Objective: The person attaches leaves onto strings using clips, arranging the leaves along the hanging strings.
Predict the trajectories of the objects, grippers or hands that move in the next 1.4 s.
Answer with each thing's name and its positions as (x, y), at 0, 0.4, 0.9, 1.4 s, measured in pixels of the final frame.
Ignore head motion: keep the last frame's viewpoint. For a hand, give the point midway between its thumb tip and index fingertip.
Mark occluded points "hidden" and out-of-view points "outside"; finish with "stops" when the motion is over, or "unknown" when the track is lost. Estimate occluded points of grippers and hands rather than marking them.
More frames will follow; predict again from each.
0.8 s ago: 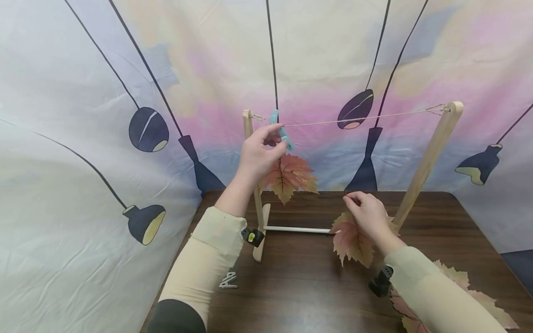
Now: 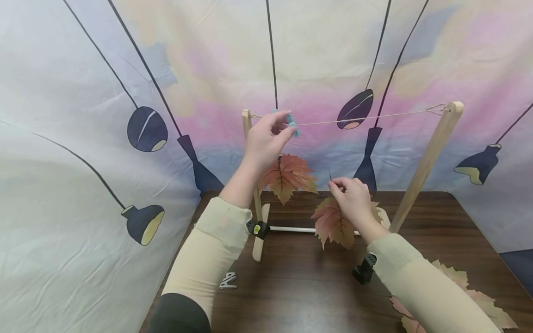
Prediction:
light blue clothespin: (293, 125) (298, 117) (302, 116) (302, 113)
red-orange maple leaf: (338, 222) (335, 207) (327, 198) (325, 193)
left hand: (288, 119) (292, 110) (297, 108) (297, 103)
right hand: (324, 184) (317, 170) (310, 160) (307, 151)

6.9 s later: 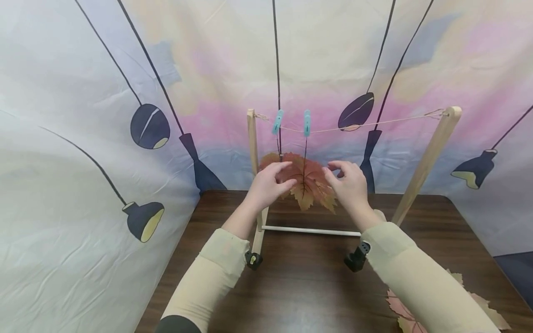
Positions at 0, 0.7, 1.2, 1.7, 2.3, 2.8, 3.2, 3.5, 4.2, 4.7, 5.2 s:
left hand: (288, 171) (277, 191) (263, 201) (249, 213) (236, 224) (227, 234) (221, 242) (214, 248) (211, 254) stops
right hand: (320, 167) (329, 185) (338, 195) (346, 204) (354, 213) (355, 216) (358, 217) (359, 219) (360, 223) (365, 237) (378, 248)

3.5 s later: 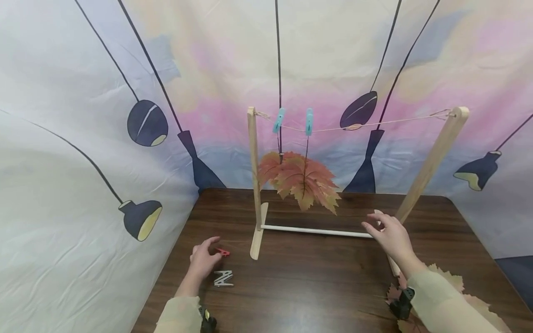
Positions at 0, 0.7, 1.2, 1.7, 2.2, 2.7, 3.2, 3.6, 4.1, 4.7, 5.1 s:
red clothespin: (223, 253) (223, 253) (223, 253) (223, 253) (226, 256) (229, 251) (231, 248) (233, 247) (235, 242) (238, 237) (245, 227)
red-orange maple leaf: (450, 300) (450, 300) (450, 300) (450, 300) (450, 300) (450, 300) (450, 300) (444, 300) (437, 301) (433, 295) (431, 292)
left hand: (212, 247) (210, 254) (209, 254) (212, 255) (214, 255) (216, 250) (220, 245) (224, 247) (226, 245) (229, 238) (237, 229)
right hand: (360, 221) (362, 224) (366, 239) (379, 249) (385, 273) (386, 286) (387, 286) (389, 278) (397, 263) (410, 244) (411, 234)

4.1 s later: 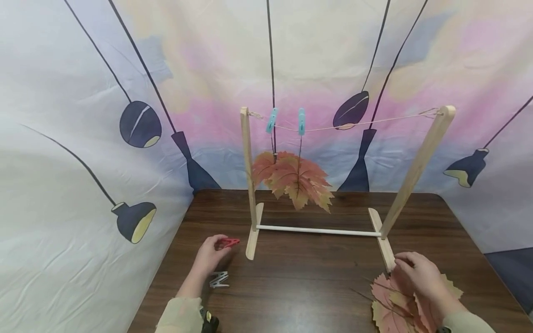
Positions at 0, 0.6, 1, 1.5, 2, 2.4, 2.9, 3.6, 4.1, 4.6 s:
red clothespin: (230, 242) (233, 237) (240, 227) (245, 220) (254, 215) (263, 208) (281, 187) (293, 172) (299, 159) (310, 148)
red-orange maple leaf: (428, 295) (424, 290) (423, 287) (411, 277) (392, 258) (380, 249) (377, 243) (370, 240) (364, 233) (355, 223)
left hand: (221, 245) (224, 239) (232, 229) (240, 222) (248, 213) (256, 204) (274, 185) (288, 171) (295, 158) (305, 143)
right hand: (390, 260) (403, 240) (403, 231) (396, 221) (387, 211) (378, 209) (372, 202) (365, 194) (358, 186) (350, 177)

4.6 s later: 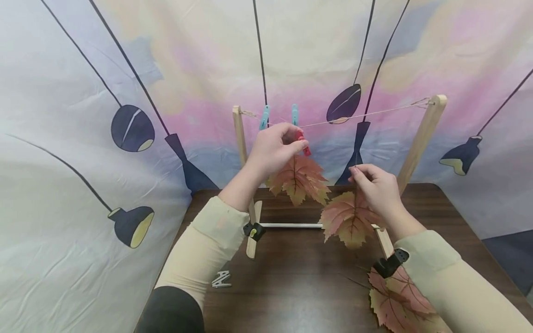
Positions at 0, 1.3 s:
red clothespin: (304, 144) (330, 101)
red-orange maple leaf: (351, 217) (333, 192)
left hand: (299, 140) (328, 98)
right hand: (346, 171) (323, 146)

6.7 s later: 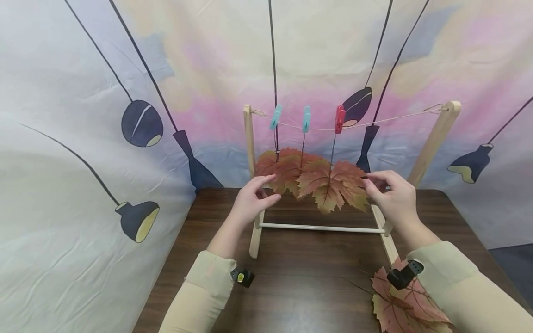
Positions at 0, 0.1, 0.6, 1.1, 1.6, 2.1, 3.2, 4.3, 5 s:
left hand: (271, 186) (267, 188) (253, 202) (237, 215) (223, 230) (217, 247) (211, 270) (207, 271) (211, 261)
right hand: (362, 179) (363, 180) (366, 194) (371, 209) (370, 224) (374, 234) (374, 252) (370, 278) (372, 282)

